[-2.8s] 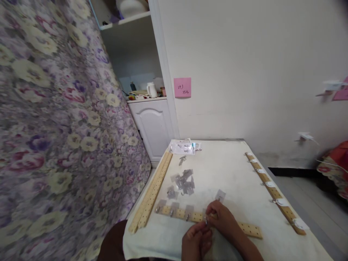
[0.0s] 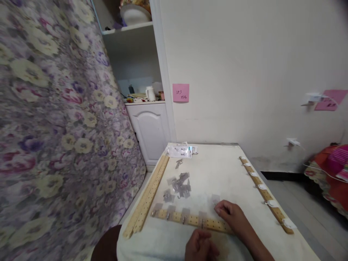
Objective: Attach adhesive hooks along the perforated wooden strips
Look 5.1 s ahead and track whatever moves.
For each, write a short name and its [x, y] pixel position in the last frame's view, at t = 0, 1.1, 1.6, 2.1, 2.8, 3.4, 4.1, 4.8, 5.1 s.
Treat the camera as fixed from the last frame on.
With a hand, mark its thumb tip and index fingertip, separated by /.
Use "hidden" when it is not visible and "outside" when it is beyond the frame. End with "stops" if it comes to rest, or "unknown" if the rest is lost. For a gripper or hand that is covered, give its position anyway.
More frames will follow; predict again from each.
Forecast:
clear adhesive hook: [216, 201] [223, 227] [221, 225] stops
left hand: [212, 235]/[210, 236] [222, 227]/[223, 238] [220, 226]/[220, 237] [220, 230]/[219, 234] [219, 231]/[218, 234] [219, 229]/[220, 236] [224, 256]/[219, 232] [220, 251]/[218, 230] [220, 250]/[220, 229]
right hand: [217, 209]/[217, 213] [231, 221]/[230, 226] [226, 218]/[223, 217] [223, 214]/[220, 215] [222, 216]/[220, 216] [223, 216]/[221, 216] [222, 217]/[220, 216] [220, 221]/[219, 216] [220, 221]/[219, 216]

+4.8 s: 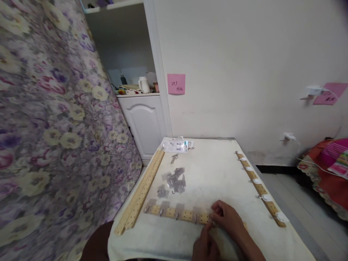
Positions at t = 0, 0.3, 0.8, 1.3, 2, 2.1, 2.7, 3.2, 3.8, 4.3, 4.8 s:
clear adhesive hook: hidden hidden hidden hidden hidden hidden [183, 177] [192, 179] [213, 197] [219, 209] [213, 206]
left hand: [213, 247]/[212, 225] [213, 245]/[213, 224] [213, 245]/[212, 223] [211, 244]/[210, 224] [172, 193]/[175, 194] [176, 187]/[178, 189] [179, 180]/[181, 184] [188, 184]/[188, 187] [208, 198]/[207, 202] [213, 213]/[219, 218] [205, 212]/[211, 206]
right hand: [214, 216]/[213, 212] [214, 217]/[213, 211] [215, 217]/[213, 209] [220, 209]/[217, 206] [222, 207]/[221, 209] [221, 207]/[220, 209] [221, 206]/[221, 208] [221, 203]/[219, 202] [223, 194]/[218, 196] [222, 205]/[219, 202] [222, 201]/[220, 205]

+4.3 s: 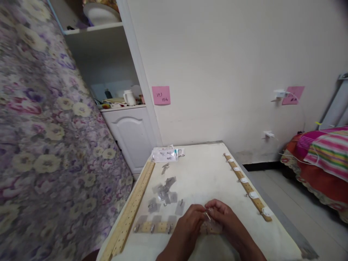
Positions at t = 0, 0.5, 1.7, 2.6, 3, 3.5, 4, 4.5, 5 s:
clear adhesive hook: [207, 216] [203, 213] [217, 225] [223, 228] stops
left hand: [202, 221]/[208, 225] [196, 222]/[201, 214] [215, 221]/[212, 227] [223, 235]/[225, 240] [225, 232]/[227, 240] [221, 235]/[227, 240] stops
right hand: [210, 211]/[208, 208] [211, 207]/[210, 212] [217, 216]/[217, 214] [222, 217]/[216, 218] [223, 217]/[218, 218] [225, 217]/[219, 216] [224, 215]/[219, 215] [228, 210]/[224, 212] [231, 209]/[228, 209]

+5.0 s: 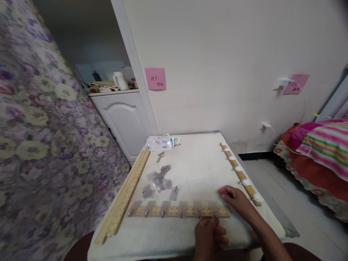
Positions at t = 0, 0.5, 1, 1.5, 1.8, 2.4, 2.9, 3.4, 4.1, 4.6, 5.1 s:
clear adhesive hook: [174, 193] [174, 193] [174, 193] [174, 193] [174, 193] [174, 193] [174, 193] [174, 193] [188, 191] [202, 190] [214, 195]
left hand: [213, 219]/[218, 222] [216, 217]/[218, 222] [216, 217]/[217, 222] [213, 218]/[217, 222] [213, 219]/[217, 222] [216, 223]/[217, 224] [220, 231]/[221, 236] [182, 209]/[183, 215] [174, 187]/[174, 189] [200, 194]/[200, 199] [211, 202]/[217, 203]
right hand: [222, 196]/[220, 195] [219, 206]/[214, 201] [219, 209]/[213, 203] [218, 210]/[214, 203] [217, 210]/[214, 203] [217, 212]/[212, 202] [222, 193]/[220, 193] [219, 195]/[218, 194] [219, 194]/[218, 194] [215, 191]/[213, 193] [216, 192]/[213, 196]

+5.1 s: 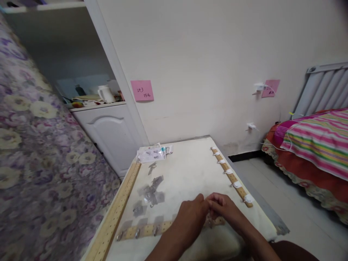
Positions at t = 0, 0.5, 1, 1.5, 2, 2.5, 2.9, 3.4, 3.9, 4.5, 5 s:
clear adhesive hook: [207, 204] [207, 200] [208, 207] [214, 214] [225, 217] [225, 220] stops
left hand: [203, 213]/[210, 213] [196, 197]/[199, 196] [202, 202]/[201, 206] [208, 204]/[208, 212] [229, 243]/[229, 246] [225, 227]/[230, 230] [224, 228]/[231, 229] [227, 222]/[231, 229] [227, 224]/[231, 230] [225, 227]/[230, 230] [223, 229]/[230, 231]
right hand: [207, 201]/[205, 205] [211, 198]/[211, 200] [209, 201]/[209, 202] [214, 208]/[217, 208] [223, 208]/[225, 210] [221, 209]/[224, 211] [222, 210]/[223, 212] [222, 213]/[222, 211] [222, 213]/[221, 211] [222, 213]/[221, 211] [220, 209]/[222, 210]

